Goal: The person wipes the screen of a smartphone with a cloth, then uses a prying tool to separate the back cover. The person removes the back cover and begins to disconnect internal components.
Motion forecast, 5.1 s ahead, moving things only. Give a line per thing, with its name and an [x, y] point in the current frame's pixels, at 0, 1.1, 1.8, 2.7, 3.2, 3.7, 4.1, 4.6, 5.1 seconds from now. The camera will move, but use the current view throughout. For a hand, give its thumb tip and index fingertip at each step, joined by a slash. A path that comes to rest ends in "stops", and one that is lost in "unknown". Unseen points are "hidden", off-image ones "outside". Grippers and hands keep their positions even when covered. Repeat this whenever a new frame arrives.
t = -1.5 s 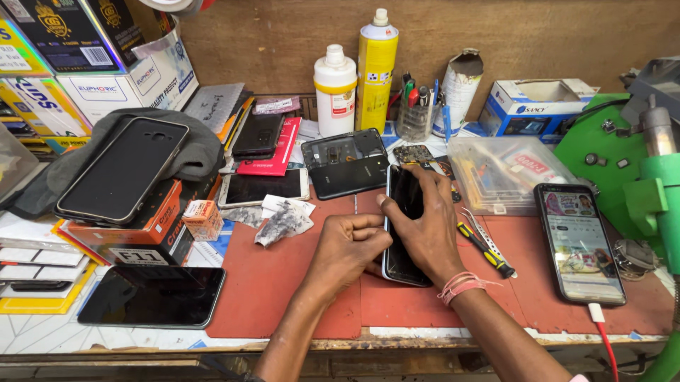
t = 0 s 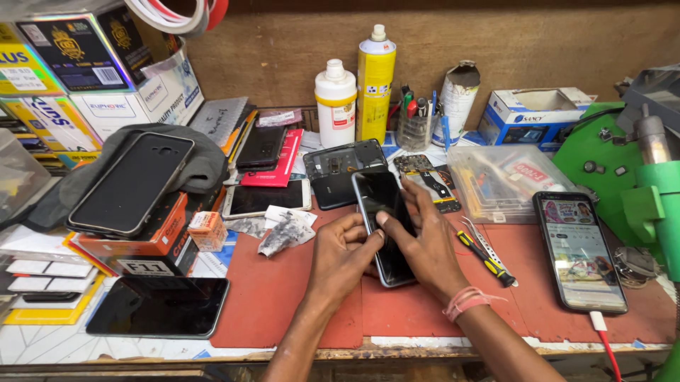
left hand: [380, 234]/[384, 221] [374, 238]/[342, 179] [375, 238]/[342, 174] [387, 255]/[380, 196] [382, 257]/[345, 173] [375, 245]/[344, 177] [369, 237]/[342, 180] [365, 235]/[341, 181] [362, 231]/[341, 185]
right hand: [382, 216]/[401, 181] [382, 223]/[390, 196] [384, 224]/[386, 203] [386, 218]/[390, 201] [386, 219]/[388, 197] [383, 222]/[383, 202] [382, 223]/[382, 198] [382, 224]/[384, 199] [380, 227]/[380, 203]

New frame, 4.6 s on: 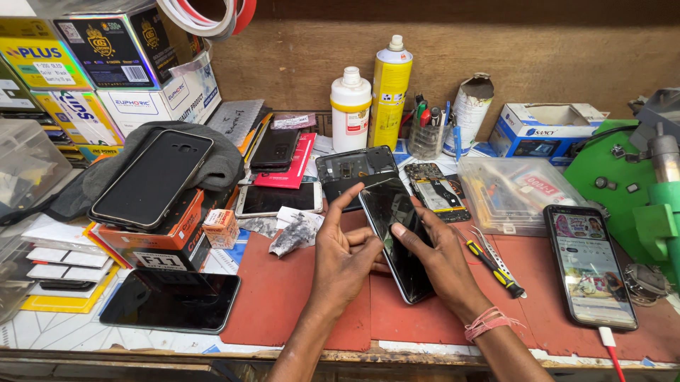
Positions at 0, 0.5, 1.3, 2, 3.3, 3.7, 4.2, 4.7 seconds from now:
left hand: [380, 239]/[358, 185] [377, 235]/[357, 189] [369, 226]/[352, 198] [361, 220]/[350, 199] [356, 219]/[359, 190] [356, 215]/[360, 194] [353, 215]/[358, 196] [342, 213]/[363, 201]
right hand: [397, 229]/[399, 204] [395, 232]/[395, 208] [392, 235]/[389, 219] [392, 236]/[386, 222] stops

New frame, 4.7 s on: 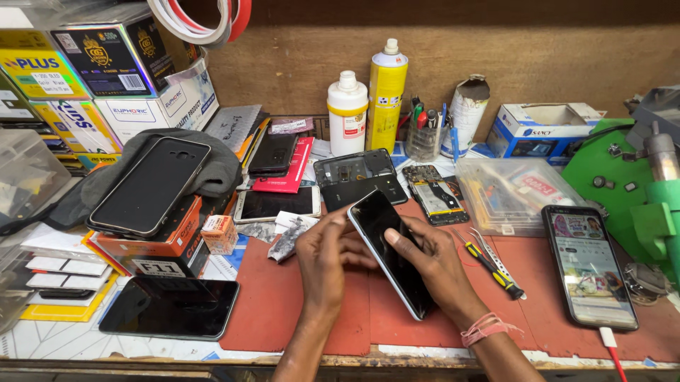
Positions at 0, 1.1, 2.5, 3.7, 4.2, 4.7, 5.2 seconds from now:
smartphone with cracked black screen and light blue back: [394, 253] [419, 226] [416, 230] stops
left hand: [339, 219]/[360, 206] [401, 278]/[402, 228] [388, 265]/[394, 228] [405, 278]/[404, 251] [406, 277]/[409, 247] [401, 276]/[410, 239] [398, 272]/[406, 233]
right hand: [390, 238]/[380, 226] [426, 226]/[456, 187] [407, 235]/[443, 182] [405, 227]/[440, 188] [411, 222]/[443, 190] [412, 217]/[446, 192] [415, 212]/[428, 201]

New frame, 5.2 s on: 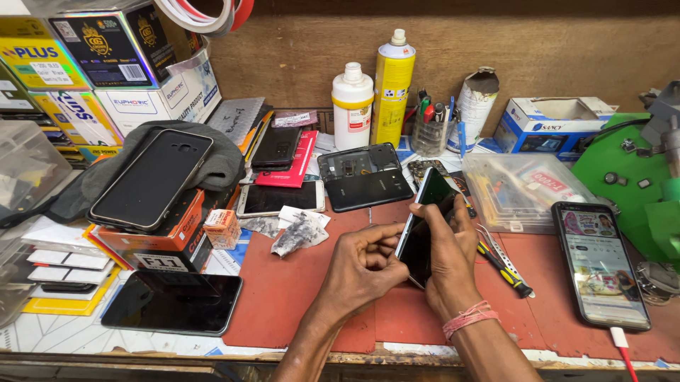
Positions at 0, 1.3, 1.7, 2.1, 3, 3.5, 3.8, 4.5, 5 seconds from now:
smartphone with cracked black screen and light blue back: [426, 226] [411, 214] [411, 208] [421, 211] [411, 209] [415, 212] [419, 215] [421, 220] [427, 223]
left hand: [402, 267]/[410, 228] [411, 262]/[406, 229] [395, 257]/[401, 222] [392, 253]/[407, 218] [395, 254]/[399, 220] [397, 260]/[402, 218] [400, 268]/[406, 215] [400, 271]/[414, 216] [401, 270]/[430, 220]
right hand: [420, 206]/[432, 195] [420, 198]/[411, 204] [414, 209]/[444, 187] [421, 211]/[444, 178] [412, 215]/[430, 187] [419, 214]/[432, 188] [425, 212]/[425, 189] [435, 210]/[430, 187] [449, 203]/[423, 202]

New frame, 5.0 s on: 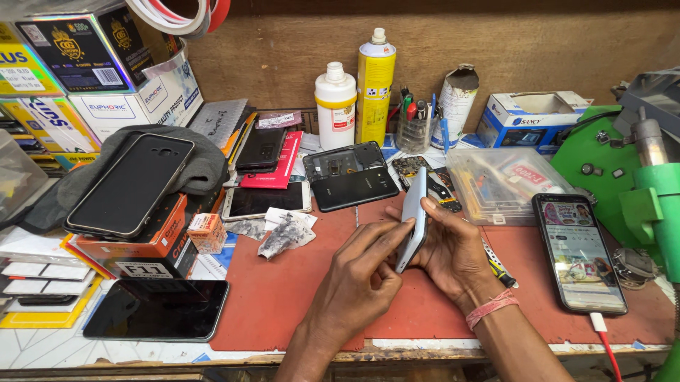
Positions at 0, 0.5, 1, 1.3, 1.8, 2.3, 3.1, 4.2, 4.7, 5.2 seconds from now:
smartphone with cracked black screen and light blue back: [411, 220] [393, 208] [383, 226] [396, 221] [401, 237] [398, 239] [396, 240] [392, 239] [381, 223] [375, 224]
left hand: [386, 268]/[413, 216] [385, 234]/[380, 217] [359, 227]/[371, 226] [342, 233]/[374, 249] [343, 231]/[367, 254] [353, 228]/[360, 254] [351, 230]/[363, 256] [349, 232]/[359, 256] [363, 248]/[374, 244] [332, 225]/[358, 241]
right hand: [432, 199]/[407, 199] [401, 222]/[424, 179] [367, 255]/[383, 180] [382, 251]/[392, 174] [377, 270]/[382, 189] [377, 272]/[392, 198] [377, 267]/[386, 204] [371, 263]/[387, 205] [366, 242]/[382, 194] [362, 241]/[381, 189]

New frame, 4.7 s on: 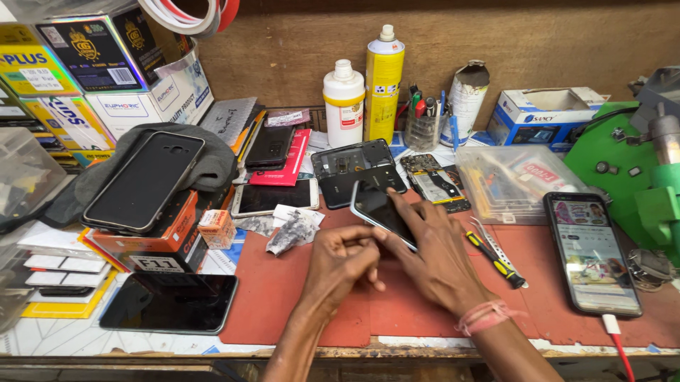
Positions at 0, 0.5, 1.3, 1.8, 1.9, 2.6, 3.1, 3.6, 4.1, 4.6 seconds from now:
smartphone with cracked black screen and light blue back: [392, 222] [386, 223] [394, 237] stops
left hand: [374, 247]/[385, 243] [343, 224]/[369, 240] [337, 220]/[366, 238] [345, 221]/[368, 238] [346, 222]/[369, 238] [350, 219]/[370, 240] [359, 222]/[372, 241] [373, 233]/[374, 238] stops
right hand: [378, 241]/[394, 193] [373, 239]/[393, 188] [385, 262]/[409, 217] [384, 264]/[409, 217] [384, 261]/[409, 216] [383, 259]/[412, 215] stops

